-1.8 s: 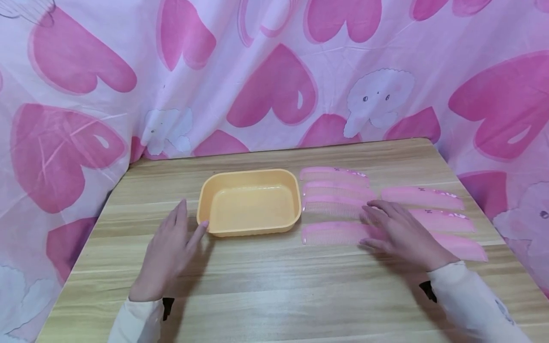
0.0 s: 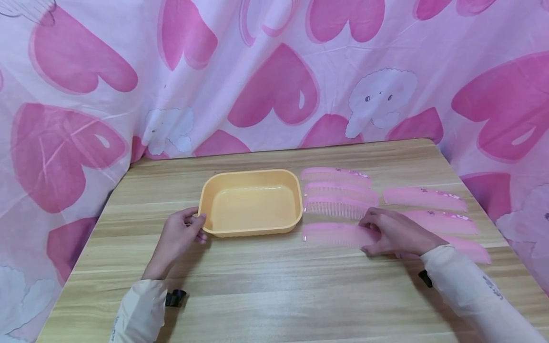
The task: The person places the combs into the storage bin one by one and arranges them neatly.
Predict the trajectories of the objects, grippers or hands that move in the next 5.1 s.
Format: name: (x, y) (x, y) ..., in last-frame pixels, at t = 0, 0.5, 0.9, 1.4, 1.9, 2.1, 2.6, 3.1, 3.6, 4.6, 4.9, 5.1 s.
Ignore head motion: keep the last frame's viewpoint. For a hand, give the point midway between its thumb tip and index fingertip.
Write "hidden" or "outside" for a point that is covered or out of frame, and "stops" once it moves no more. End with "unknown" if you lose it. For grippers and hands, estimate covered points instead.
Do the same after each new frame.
pink plastic comb: (343, 234) (347, 228) (344, 211) (308, 198) (270, 191) (259, 194) (249, 205) (251, 212) stops
right hand: (364, 241) (370, 236) (367, 219) (332, 202) (294, 196) (283, 197) (270, 207) (272, 214) (274, 215) (323, 191) (343, 198) (353, 201)

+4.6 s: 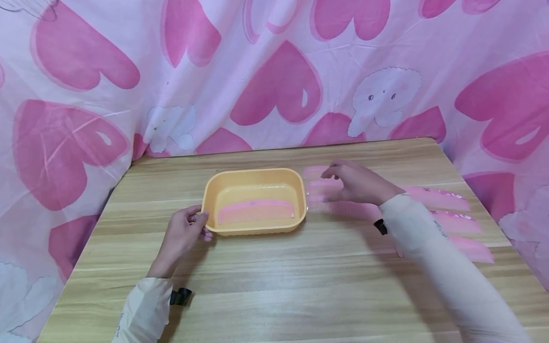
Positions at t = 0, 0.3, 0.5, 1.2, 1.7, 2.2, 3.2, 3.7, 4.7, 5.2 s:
pink plastic comb: (344, 207) (344, 207) (344, 207) (346, 206) (346, 207) (345, 208) (337, 182) (302, 175) (258, 198) (256, 210)
right hand: (326, 190) (346, 197) (356, 200) (363, 211) (364, 214) (365, 215) (359, 190) (326, 182) (282, 199) (279, 211)

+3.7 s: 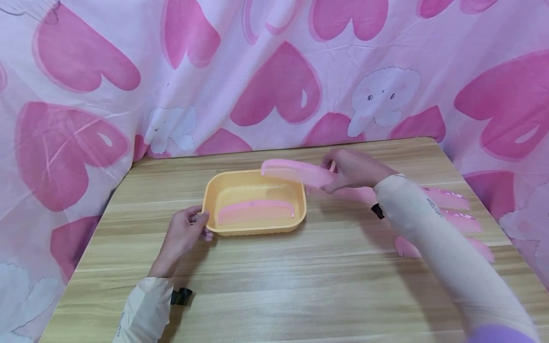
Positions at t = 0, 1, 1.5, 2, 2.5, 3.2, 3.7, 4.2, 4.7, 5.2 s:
pink plastic comb: (301, 174) (258, 198) (257, 209) (257, 210) (263, 211) stops
right hand: (325, 182) (282, 199) (279, 211) (277, 213) (277, 210) (301, 183) (339, 182) (356, 189) (361, 195) (362, 194)

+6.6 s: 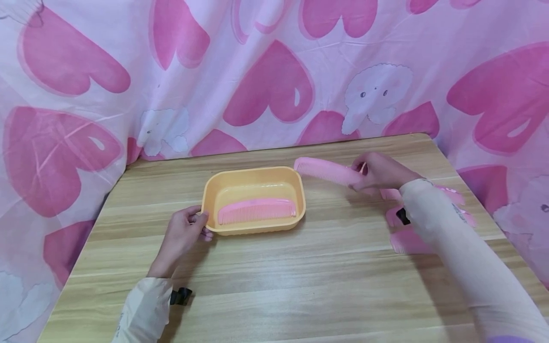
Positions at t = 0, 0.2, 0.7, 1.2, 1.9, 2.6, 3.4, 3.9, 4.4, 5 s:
pink plastic comb: (331, 172) (324, 168) (288, 170) (257, 188) (256, 206) stops
right hand: (353, 182) (347, 177) (312, 178) (285, 189) (278, 208) (278, 211) (296, 185) (329, 179) (345, 174) (343, 175)

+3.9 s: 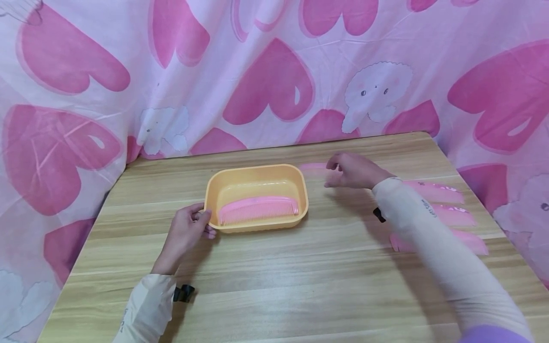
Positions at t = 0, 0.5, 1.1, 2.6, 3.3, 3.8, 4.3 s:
pink plastic comb: (322, 171) (322, 171) (332, 170) (332, 164) (308, 156) (271, 173) (252, 193)
right hand: (329, 178) (345, 173) (343, 174) (349, 172) (328, 164) (292, 178) (270, 197)

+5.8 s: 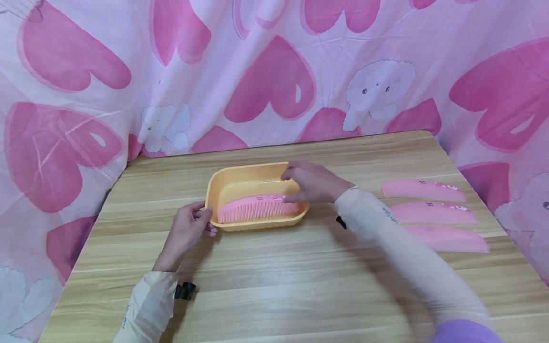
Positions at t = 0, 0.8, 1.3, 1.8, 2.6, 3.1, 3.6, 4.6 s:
pink plastic comb: (423, 190) (423, 190) (423, 190) (418, 189) (402, 185) (377, 179) (360, 177) (338, 168)
right hand: (285, 193) (368, 179) (416, 185) (436, 192) (419, 189) (396, 185) (379, 182) (359, 178)

